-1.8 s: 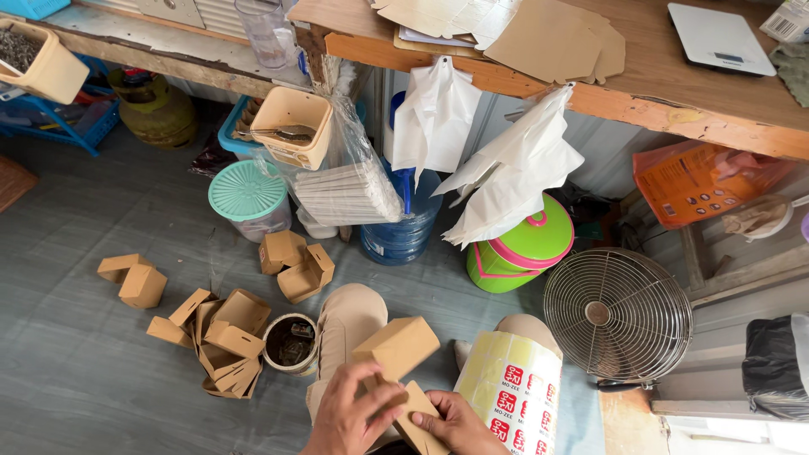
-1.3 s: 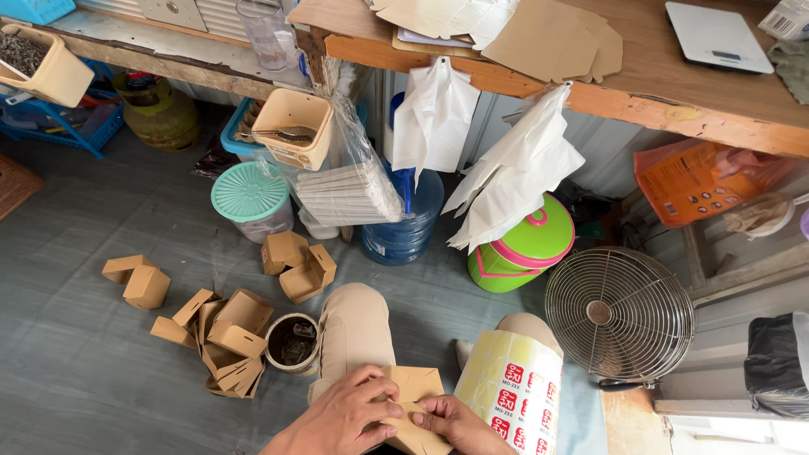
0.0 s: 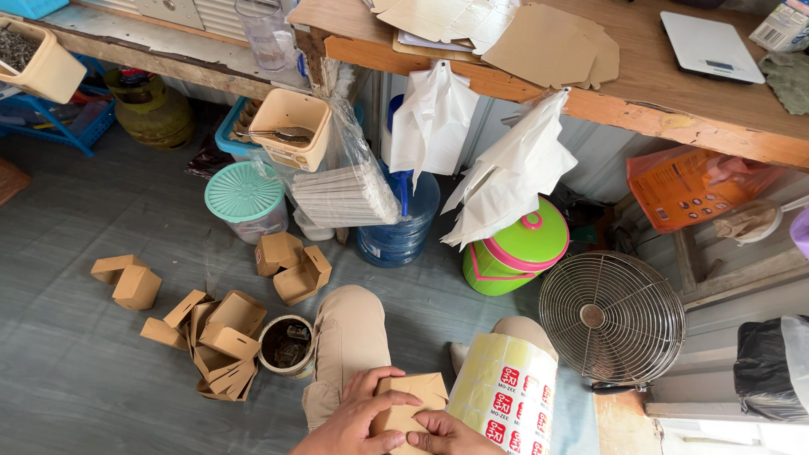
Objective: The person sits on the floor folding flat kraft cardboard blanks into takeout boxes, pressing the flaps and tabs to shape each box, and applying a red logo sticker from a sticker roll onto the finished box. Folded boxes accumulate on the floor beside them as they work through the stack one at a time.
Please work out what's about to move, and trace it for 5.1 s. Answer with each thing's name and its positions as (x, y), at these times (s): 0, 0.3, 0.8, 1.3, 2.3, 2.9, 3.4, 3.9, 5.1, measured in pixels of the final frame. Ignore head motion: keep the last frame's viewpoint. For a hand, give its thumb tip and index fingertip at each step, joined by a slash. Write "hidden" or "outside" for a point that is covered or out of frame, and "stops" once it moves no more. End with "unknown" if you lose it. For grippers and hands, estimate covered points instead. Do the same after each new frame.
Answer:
kraft takeout box: (412, 404) (411, 404) (411, 399) (414, 394) (433, 380) (434, 391) (421, 377) (432, 375) (400, 414)
left hand: (402, 442)/(412, 406) (398, 441)/(407, 412) (403, 443)/(387, 429) (408, 427)/(397, 400) (429, 432)/(406, 364) (386, 416)/(420, 355) (375, 396)/(363, 328) (380, 383)/(369, 338) (396, 421)/(377, 391)
right hand: (403, 435)/(401, 441) (403, 435)/(392, 437) (401, 435)/(389, 438) (402, 429)/(389, 434) (431, 391)/(415, 370) (427, 392)/(433, 376) (421, 398)/(435, 369) (401, 428)/(404, 408) (406, 427)/(400, 428)

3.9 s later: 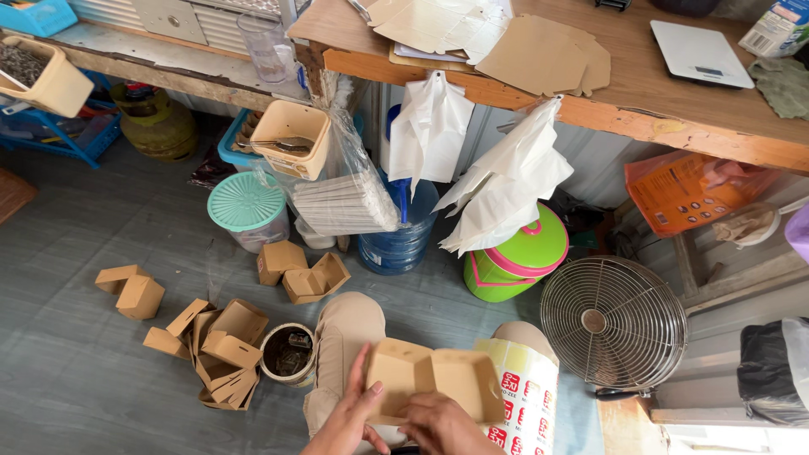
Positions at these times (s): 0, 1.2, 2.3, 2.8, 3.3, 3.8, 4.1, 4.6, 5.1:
kraft takeout box: (432, 382) (401, 421) (419, 368) (429, 374) (422, 378) (417, 374) (422, 371) (436, 362) (431, 371)
left hand: (380, 390)/(369, 345) (397, 428)/(378, 398) (405, 407)/(397, 400) (401, 402)/(389, 401) (404, 406)/(390, 407) (415, 419)/(383, 373) (427, 402)/(393, 337) (434, 415)/(406, 334) (421, 428)/(393, 354)
right hand: (402, 435)/(405, 415) (406, 434)/(401, 435) (429, 393)/(424, 377) (425, 401)/(419, 391) (423, 403)/(413, 397) (433, 405)/(422, 391) (441, 390)/(432, 373) (460, 392)/(445, 378) (536, 393)/(539, 396)

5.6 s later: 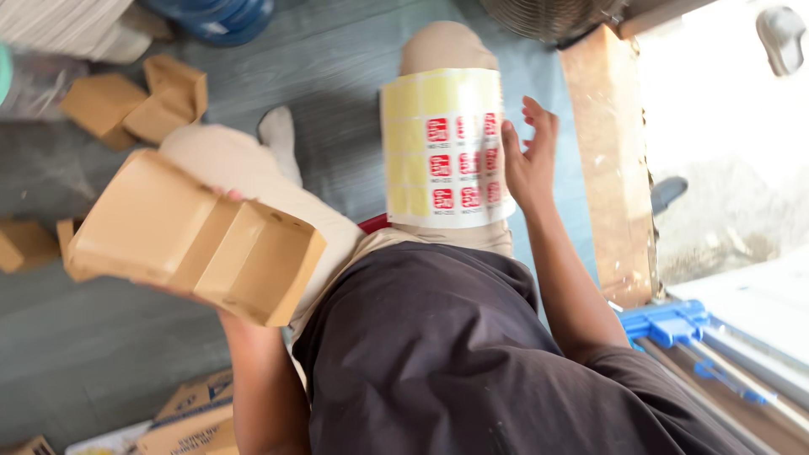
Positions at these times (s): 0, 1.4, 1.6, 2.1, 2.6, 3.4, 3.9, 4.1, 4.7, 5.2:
kraft takeout box: (200, 238) (243, 217) (254, 213) (294, 204) (413, 201) (415, 252) (415, 252) (415, 252) (411, 240) (351, 305)
red logo sticker: hidden (481, 84) (480, 81) (479, 83) (522, 113) (440, 179) (440, 181) (448, 212) (295, 147) (314, 175)
left hand: (140, 284)/(176, 198) (155, 253)/(232, 164) (167, 251)/(214, 156) (241, 240)/(236, 171) (443, 248)/(392, 166) (425, 219)/(410, 171) (429, 201)/(424, 192) (435, 223)/(433, 212) (359, 237)/(317, 156) (384, 279)/(312, 200)
right hand: (501, 124)/(522, 96) (490, 83)/(496, 71) (483, 83)/(494, 69) (482, 90)/(489, 84) (534, 118)/(542, 108) (458, 181)/(453, 170) (458, 190)/(446, 160) (467, 162)/(452, 124) (513, 222)/(487, 137) (485, 306)/(411, 206)

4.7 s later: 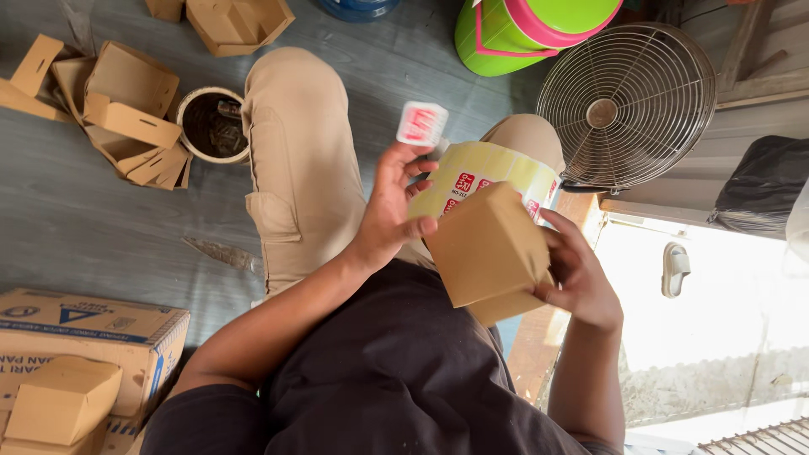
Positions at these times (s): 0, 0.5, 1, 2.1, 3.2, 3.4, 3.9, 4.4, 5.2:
kraft takeout box: (490, 253) (487, 266) (519, 173) (500, 177) (482, 178) (478, 178) (487, 175) (500, 171) (514, 148)
red logo sticker: (421, 124) (458, 148) (449, 211) (485, 217) (466, 209) (467, 200) (489, 204) (446, 191) (457, 171)
left hand: (432, 228)/(420, 143) (450, 273)/(450, 172) (449, 238)/(434, 230) (488, 237)/(464, 228) (473, 189)/(417, 138) (492, 226)/(429, 134) (483, 221)/(424, 120) (479, 227)/(432, 125) (472, 224)/(428, 120)
right hand: (527, 288)/(541, 212) (536, 336)/(496, 226) (516, 264)/(524, 238) (496, 267)/(522, 210) (475, 262)/(495, 210) (476, 260)/(495, 207) (497, 256)/(510, 203) (454, 244)/(455, 226) (468, 222)/(472, 221)

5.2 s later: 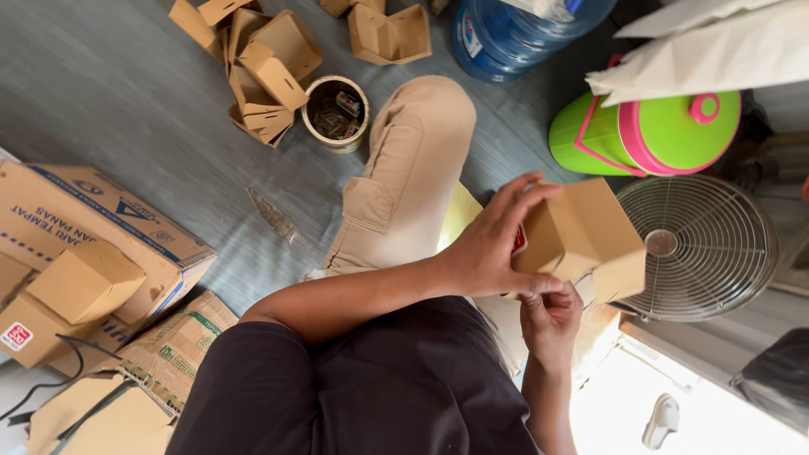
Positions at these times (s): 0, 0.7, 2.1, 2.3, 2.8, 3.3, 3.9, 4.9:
kraft takeout box: (582, 240) (381, 48) (380, 22) stops
sheet of red logo stickers: (460, 212) (460, 212) (461, 165) (462, 161) (458, 163) (478, 160) (603, 171) (478, 179)
red logo sticker: (518, 239) hidden (397, 20) stops
left hand: (557, 288)/(556, 189) (397, 55)/(354, 17) (480, 68)/(459, 32) (480, 68)/(459, 32) (465, 96)/(446, 64) (465, 106)/(450, 73) (463, 105)/(465, 76) (416, 203)/(408, 161)
right hand: (529, 286)/(532, 287) (582, 184)/(594, 178) (502, 163)/(514, 162) (499, 164)/(514, 160) (495, 168)/(506, 154) (511, 144)/(517, 144) (613, 270)/(618, 268) (506, 275)/(501, 272)

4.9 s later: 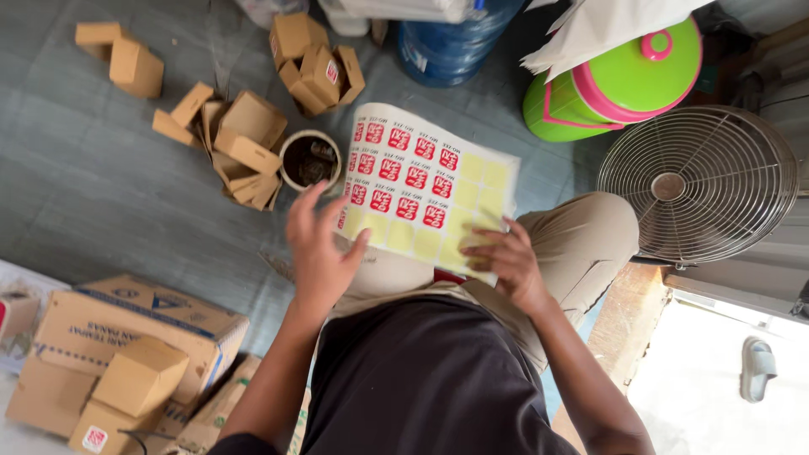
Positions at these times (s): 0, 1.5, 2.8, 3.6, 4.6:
sheet of red logo stickers: (423, 190) (410, 155) (396, 180) stops
flat kraft cardboard blank: hidden outside (541, 126) (604, 282) (591, 298)
left hand: (368, 231)/(344, 197) (439, 189)/(423, 123) (509, 217)/(510, 207) (542, 249)/(556, 221) (540, 259)/(528, 254)
right hand: (481, 271)/(474, 269) outside (621, 273)/(624, 253) (663, 318)/(658, 319) (634, 321)/(630, 306)

